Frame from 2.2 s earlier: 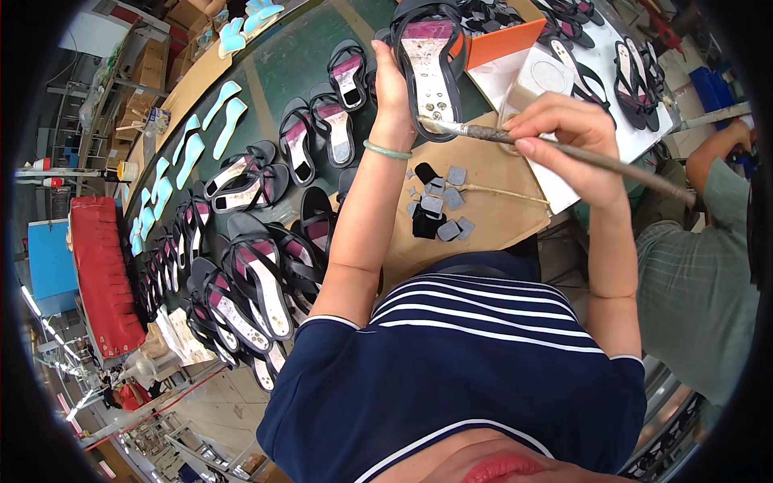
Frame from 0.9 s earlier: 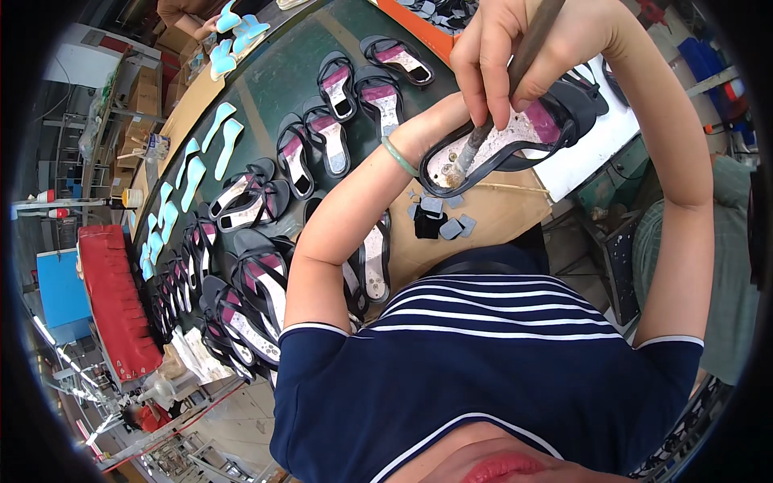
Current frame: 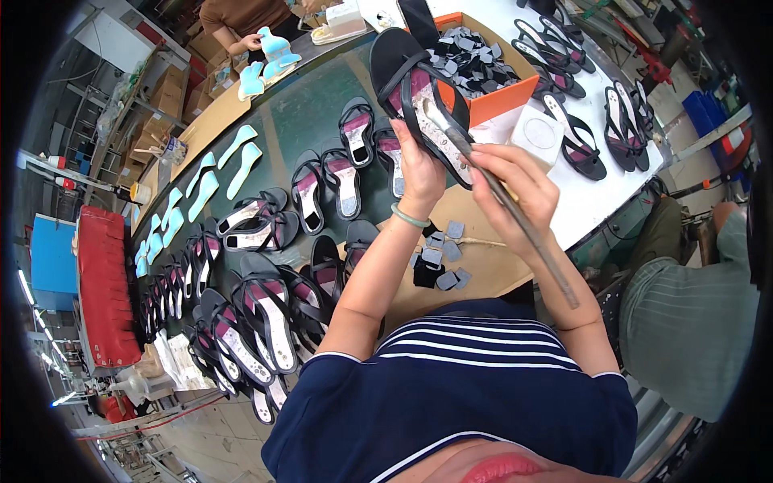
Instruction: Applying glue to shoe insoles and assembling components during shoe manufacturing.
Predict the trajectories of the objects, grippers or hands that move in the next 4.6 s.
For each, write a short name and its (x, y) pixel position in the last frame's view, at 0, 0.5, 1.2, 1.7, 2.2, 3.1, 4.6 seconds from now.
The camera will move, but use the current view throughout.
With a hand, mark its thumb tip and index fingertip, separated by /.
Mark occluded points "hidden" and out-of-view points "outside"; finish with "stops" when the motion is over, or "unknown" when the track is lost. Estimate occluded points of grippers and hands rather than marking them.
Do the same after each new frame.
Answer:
long-handled glue brush: (501, 199) (478, 208) (505, 230) (490, 233) (491, 239) (503, 249) (533, 216)
black strappy sandal with white and purple insole: (425, 109) (409, 105) (403, 115) (398, 121) (393, 121) (365, 123) (447, 129)
left hand: (390, 119)/(435, 103) (380, 129)/(426, 106) (363, 132)/(408, 104) (359, 139)/(408, 111) (355, 145)/(395, 112) (330, 150)/(361, 109) (385, 103)/(450, 106)
right hand: (480, 174)/(482, 156) (461, 178)/(462, 164) (485, 206)/(489, 194) (469, 207)/(470, 192) (474, 216)/(477, 203) (482, 223)/(491, 216) (514, 212)/(506, 206)

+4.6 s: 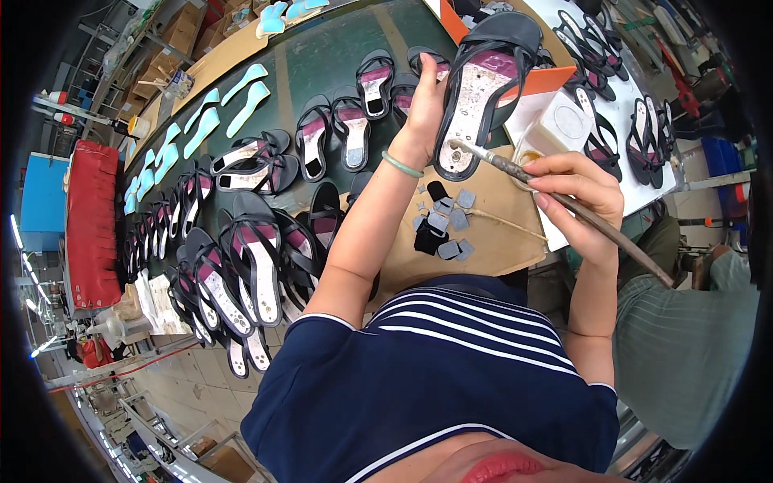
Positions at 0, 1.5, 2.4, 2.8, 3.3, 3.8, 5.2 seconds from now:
long-handled glue brush: (562, 200) (594, 197) (579, 165) (588, 158) (677, 192) (653, 217) (449, 80)
black strappy sandal with white and purple insole: (481, 94) (470, 96) (488, 101) (491, 102) (417, 87) (457, 101) (386, 83)
left hand: (421, 53)/(488, 72) (416, 61)/(480, 79) (431, 68)/(484, 68) (436, 74)/(489, 81) (365, 73)/(417, 64) (415, 90)/(462, 87) (351, 82)/(389, 72)
right hand: (542, 193)/(537, 184) (578, 198)/(576, 181) (545, 147)/(541, 141) (549, 141)/(545, 134) (707, 227)/(703, 194) (674, 230)/(667, 210) (444, 111)/(458, 98)

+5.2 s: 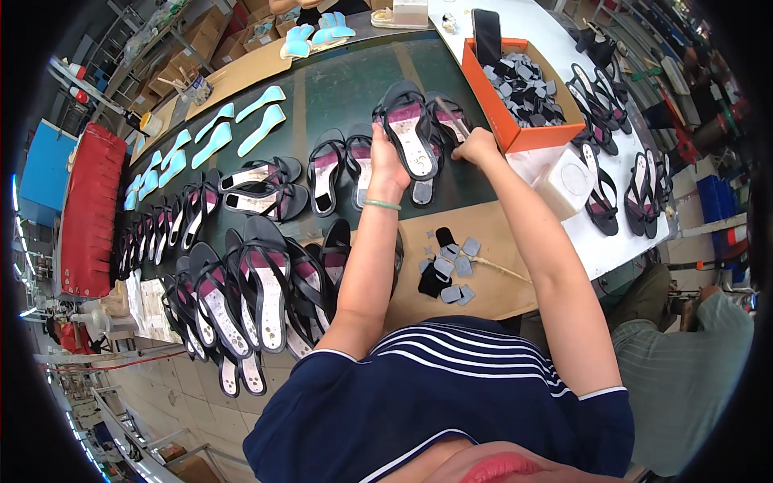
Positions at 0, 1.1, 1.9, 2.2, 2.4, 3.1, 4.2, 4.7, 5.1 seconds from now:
long-handled glue brush: (463, 129) (495, 83) (662, 277) (645, 295) (632, 306) (609, 319) (599, 220) (603, 240) (615, 243)
black strappy sandal with white and purple insole: (408, 130) (459, 157) (473, 152) stops
black strappy sandal with white and purple insole: (599, 190) (599, 190) (599, 190) (599, 190) (599, 190) (589, 195) (396, 108) (418, 105) (445, 125)
black strappy sandal with black heel pad: (451, 122) (459, 103) stops
left hand: (372, 123)/(409, 117) (434, 154)/(459, 150) (443, 132)/(425, 138) (445, 135)/(424, 141) (462, 137)/(425, 134) (585, 176)/(594, 163) (389, 102)/(414, 82) (383, 100)/(413, 83) (417, 114)/(449, 109)
right hand: (455, 159)/(469, 147) (489, 98)/(502, 104) (703, 276)/(674, 231) (654, 284)/(635, 278) (617, 292)/(618, 288) (593, 308)/(593, 304) (570, 218)/(565, 216) (597, 229)/(587, 228) (630, 246)/(618, 235)

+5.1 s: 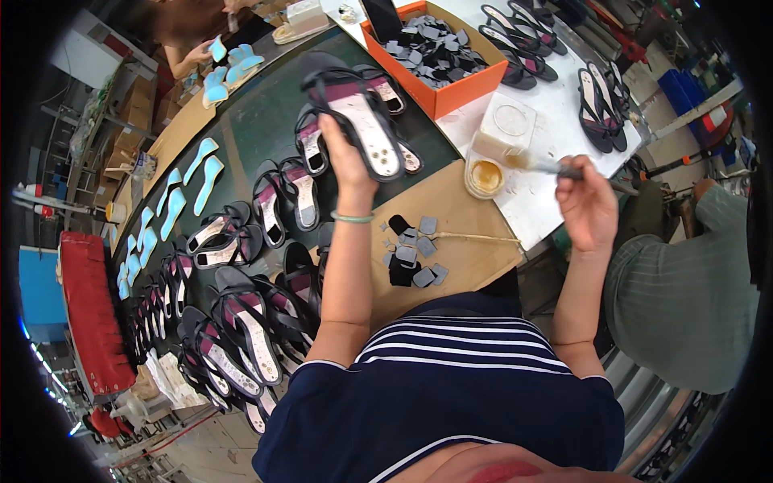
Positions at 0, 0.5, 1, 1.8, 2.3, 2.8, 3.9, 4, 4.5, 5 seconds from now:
long-handled glue brush: (572, 173) (517, 165) (492, 173) (483, 170) (484, 172) (479, 171) (526, 143) (540, 154) (474, 162) (467, 166)
black strappy sandal with white and purple insole: (354, 117) (428, 133) (425, 136) (420, 135) (419, 137) (423, 137) (431, 136) (422, 134) (409, 132) (401, 130)
left hand: (322, 118)/(354, 99) (401, 131)/(422, 115) (394, 135)/(416, 120) (399, 136)/(410, 117) (397, 138)/(410, 117) (402, 139)/(415, 119) (403, 138)/(419, 117) (394, 136)/(412, 114) (383, 132)/(405, 114) (372, 135)/(398, 112)
right hand: (591, 170)/(573, 163) (481, 144)/(478, 135) (464, 147)/(465, 132) (456, 145)/(459, 133) (450, 142)/(453, 131) (438, 143)/(441, 130) (490, 140)/(486, 132) (503, 144)/(499, 132) (441, 144)/(439, 125) (437, 140)/(439, 124)

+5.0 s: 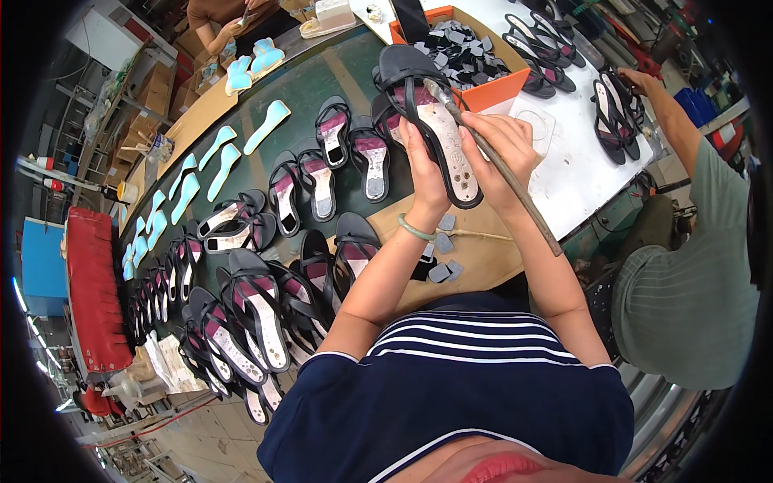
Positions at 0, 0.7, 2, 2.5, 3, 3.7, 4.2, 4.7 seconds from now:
long-handled glue brush: (494, 161) (460, 189) (580, 190) (580, 176) (592, 205) (557, 128) (558, 142) (542, 186)
black strappy sandal with white and purple insole: (431, 124) (407, 110) (373, 116) (384, 116) (412, 120) (460, 128) (450, 120) (425, 104)
left hand: (403, 127)/(428, 107) (397, 140)/(394, 117) (342, 119)/(368, 99) (355, 111)/(378, 98) (373, 114)/(406, 99) (415, 115)/(457, 103) (407, 107)/(442, 92) (384, 95)/(423, 82)
right hand: (466, 134)/(470, 120) (443, 148)/(449, 137) (548, 194)/(542, 185) (547, 182)/(539, 178) (609, 201)/(596, 198) (524, 125)/(516, 115) (528, 138)/(518, 131) (510, 180)/(501, 170)

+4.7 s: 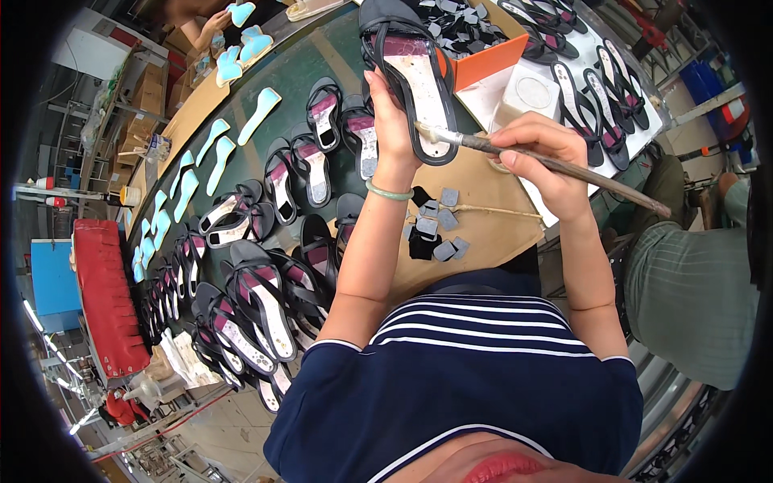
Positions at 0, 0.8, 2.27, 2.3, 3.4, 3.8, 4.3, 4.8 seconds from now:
long-handled glue brush: (543, 161) (531, 89) (563, 92) (564, 92) (594, 74) (569, 109) (649, 112) (573, 127)
black strappy sandal with white and purple insole: (413, 78) (456, 98) (480, 153) (481, 153) (475, 135) (456, 99) (401, 70) (459, 33)
left hand: (368, 73)/(409, 55) (407, 56)/(461, 64) (463, 82)/(505, 113) (462, 83)/(503, 113) (455, 77)/(501, 105) (411, 76)/(457, 69) (355, 69)/(410, 45) (399, 19)/(473, 6)
right hand: (508, 156)/(498, 144) (525, 128)/(504, 124) (564, 124)/(543, 123) (566, 124)/(545, 123) (555, 107)/(543, 105) (521, 113)/(514, 109) (651, 83)/(649, 106) (568, 97)/(531, 88)

